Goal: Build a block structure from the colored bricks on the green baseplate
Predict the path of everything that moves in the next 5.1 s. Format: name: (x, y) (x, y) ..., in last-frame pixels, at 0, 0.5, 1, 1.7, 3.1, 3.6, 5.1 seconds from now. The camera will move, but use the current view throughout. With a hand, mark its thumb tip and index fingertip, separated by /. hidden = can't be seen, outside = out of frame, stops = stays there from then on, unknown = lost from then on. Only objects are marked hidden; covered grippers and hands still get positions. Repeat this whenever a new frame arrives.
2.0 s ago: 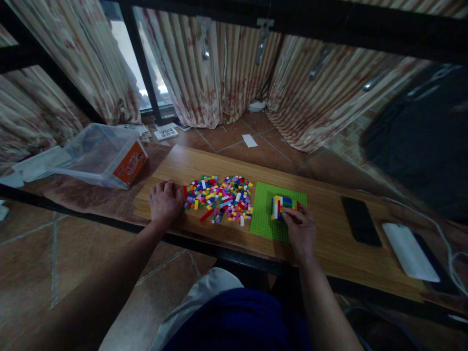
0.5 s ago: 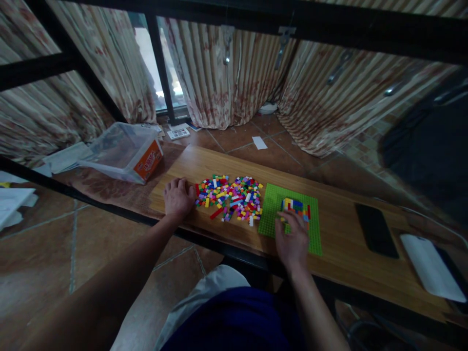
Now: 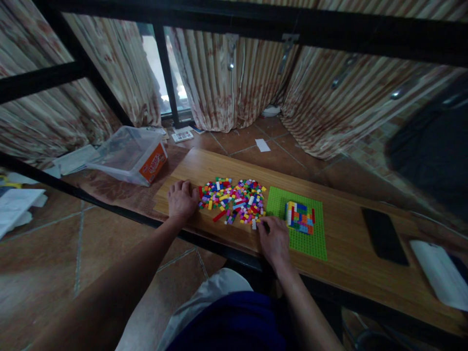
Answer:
small yellow brick: hidden (262, 217) (256, 205) (251, 201) hidden hidden hidden
small pink brick: hidden hidden hidden hidden hidden (288, 223) (310, 221)
right hand: (260, 222)/(258, 222) (262, 217)/(259, 216) (254, 206)/(251, 208) (248, 203)/(246, 202) (238, 196)/(232, 195) (290, 226)/(290, 218) (313, 224)/(313, 221)

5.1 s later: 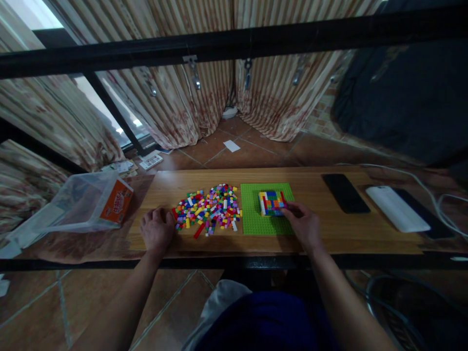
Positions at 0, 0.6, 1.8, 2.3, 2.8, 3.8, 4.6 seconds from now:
right hand: (283, 208)/(285, 204) (284, 202)/(284, 204) (229, 238)/(224, 238) (236, 207)/(235, 204) (231, 208)/(231, 204) (225, 208)/(226, 213) (227, 201)/(224, 210)

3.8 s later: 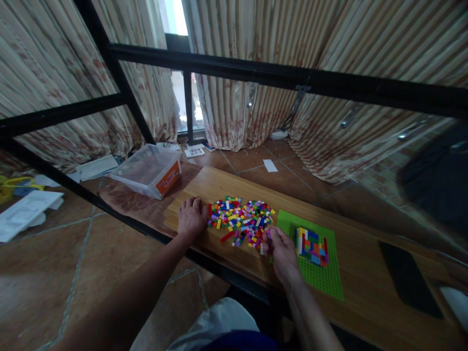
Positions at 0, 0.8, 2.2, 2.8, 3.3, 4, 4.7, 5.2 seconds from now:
small purple brick: hidden hidden hidden hidden hidden hidden (332, 266) (323, 253)
right hand: (269, 227)/(265, 232) (271, 221)/(263, 227) (264, 228)/(264, 227) (256, 217)/(254, 217) (257, 207)/(253, 212) (312, 267)/(312, 266) (330, 265)/(329, 264) (324, 257)/(319, 251)

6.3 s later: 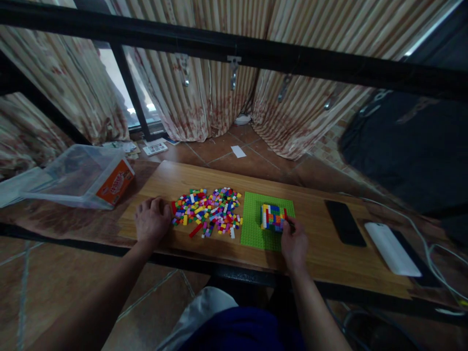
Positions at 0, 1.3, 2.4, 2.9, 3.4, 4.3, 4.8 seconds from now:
right hand: (286, 221)/(286, 217) (211, 220)/(208, 215) (227, 216)/(225, 211) (213, 220)/(205, 219) (222, 191)/(218, 190) (230, 213)/(224, 211) (183, 214)/(179, 215)

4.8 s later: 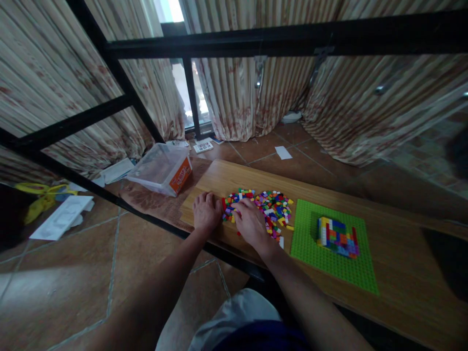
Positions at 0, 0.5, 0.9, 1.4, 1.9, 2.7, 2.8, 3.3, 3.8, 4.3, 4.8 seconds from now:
white rectangular brick: (282, 242) (282, 242) (282, 242) (282, 242) (282, 242) (282, 242) (282, 242) (282, 242) (282, 242) (282, 240) (292, 230)
small lavender brick: hidden (231, 208) (295, 240) (346, 252) (335, 240) (333, 240) (333, 241) hidden hidden hidden hidden
right hand: (234, 210)/(229, 210) (231, 210)/(227, 209) (291, 243)/(293, 241) (348, 254)/(345, 249) (338, 241)/(331, 238) (339, 242)/(328, 240) (339, 242)/(327, 240) (354, 253)/(343, 244) (309, 266)/(300, 259) (282, 242)/(278, 237) (298, 234)/(291, 229)

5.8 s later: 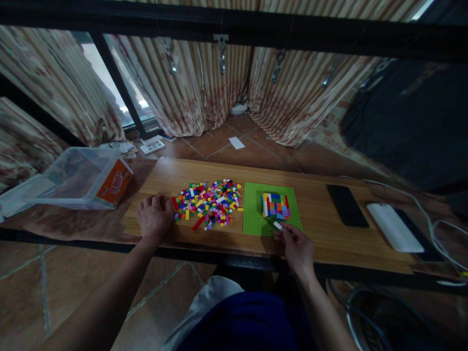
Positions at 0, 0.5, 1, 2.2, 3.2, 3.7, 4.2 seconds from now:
white rectangular brick: (277, 225) (276, 219) stops
right hand: (283, 226)/(279, 226) (279, 220)/(277, 218) (279, 217)/(275, 215) (290, 224)/(286, 219) (212, 232)/(205, 229) (208, 226)/(208, 219) (214, 211)/(212, 207)

